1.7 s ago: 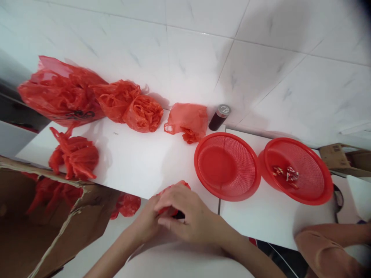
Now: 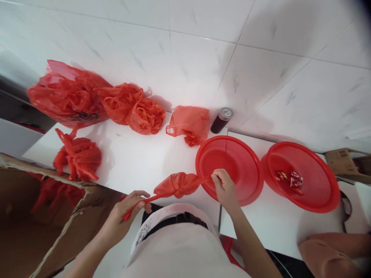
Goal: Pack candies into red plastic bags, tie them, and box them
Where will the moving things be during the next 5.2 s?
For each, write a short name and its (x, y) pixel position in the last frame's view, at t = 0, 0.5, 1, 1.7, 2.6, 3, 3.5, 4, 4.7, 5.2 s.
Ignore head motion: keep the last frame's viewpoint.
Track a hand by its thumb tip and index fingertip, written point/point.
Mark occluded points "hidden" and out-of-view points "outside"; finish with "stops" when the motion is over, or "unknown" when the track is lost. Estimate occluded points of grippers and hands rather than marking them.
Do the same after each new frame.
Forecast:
red plastic candy bag: (178, 185) (170, 191) (171, 184) (106, 161) (101, 160) stops
red plastic candy bag: hidden hidden hidden hidden (189, 135) (191, 127) (194, 149) (197, 154) (174, 175) (185, 167)
left hand: (143, 203)/(148, 213) (135, 199)/(140, 210) (166, 195)/(169, 181) (104, 158)/(100, 154) (177, 170)/(180, 168) (166, 162)/(167, 159) unknown
right hand: (215, 176)/(214, 181) (201, 180)/(202, 186) (188, 186)/(189, 186) (191, 191)/(192, 191) (190, 142)/(187, 140) (204, 112)/(199, 108) (175, 171)/(170, 173) (252, 152)/(252, 154) (201, 176)/(196, 170) (191, 185)/(177, 167)

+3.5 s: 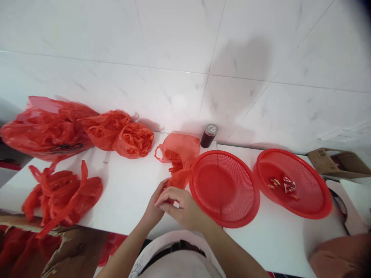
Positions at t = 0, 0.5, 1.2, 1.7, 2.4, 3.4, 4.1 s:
red plastic candy bag: (180, 176) (186, 178) (164, 204) (174, 194) hidden (189, 217) (150, 212)
red plastic basket: (224, 188) (224, 188) (224, 188) (224, 188) (224, 188) (227, 187) (267, 181)
red plastic basket: (293, 183) (293, 183) (293, 183) (293, 183) (293, 183) (306, 174) (195, 200)
right hand: (161, 205)/(156, 209) (237, 171)/(237, 172) (194, 200)/(188, 193) (182, 216)/(165, 198) unknown

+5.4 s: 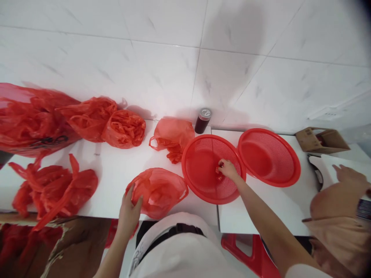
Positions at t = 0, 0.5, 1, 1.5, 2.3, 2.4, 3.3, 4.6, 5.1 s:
red plastic candy bag: (158, 192) (152, 190) (137, 195) (126, 201) (132, 196) (135, 194) (123, 197) (55, 230) (66, 235)
handful of wrapped candies: (221, 170) (165, 185) (132, 199) (119, 205) (111, 198) (111, 198) (111, 198) hidden hidden
single wrapped candy: hidden (220, 178) (220, 178) (220, 178) (220, 178) (220, 178) (145, 187) hidden hidden
left hand: (142, 193)/(134, 183) (137, 195)/(131, 182) (119, 203)/(116, 187) (105, 209)/(105, 192) (108, 202)/(109, 187) (108, 202)/(110, 187) (96, 194)/(104, 193) (101, 229)/(111, 233) (69, 239)/(81, 249)
right hand: (218, 169)/(218, 166) (171, 183)/(174, 178) (144, 197)/(146, 187) (142, 194)/(148, 189) (138, 186)/(140, 182) (158, 176)/(160, 172) (136, 190)/(134, 182) (66, 238)/(39, 232) (65, 237)/(59, 234)

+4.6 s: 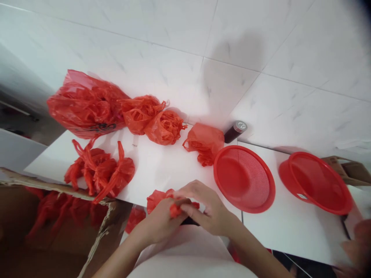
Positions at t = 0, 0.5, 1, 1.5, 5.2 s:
red plastic candy bag: (163, 202) (172, 208) (178, 206) (163, 191) hidden
left hand: (190, 210)/(196, 215) (181, 211)/(184, 222) (175, 195)/(181, 190) (161, 190)/(168, 181) unknown
right hand: (185, 210)/(174, 200) (190, 208)/(182, 205) (184, 193)/(180, 197) (185, 188)/(186, 181) unknown

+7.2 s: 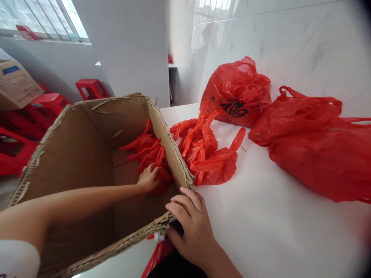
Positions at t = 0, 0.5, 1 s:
red plastic candy bag: (161, 179) (161, 174) (162, 165)

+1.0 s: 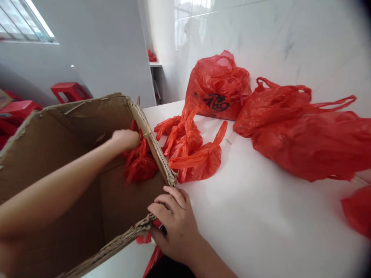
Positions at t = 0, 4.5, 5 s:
red plastic candy bag: (203, 161) (148, 180) (153, 180)

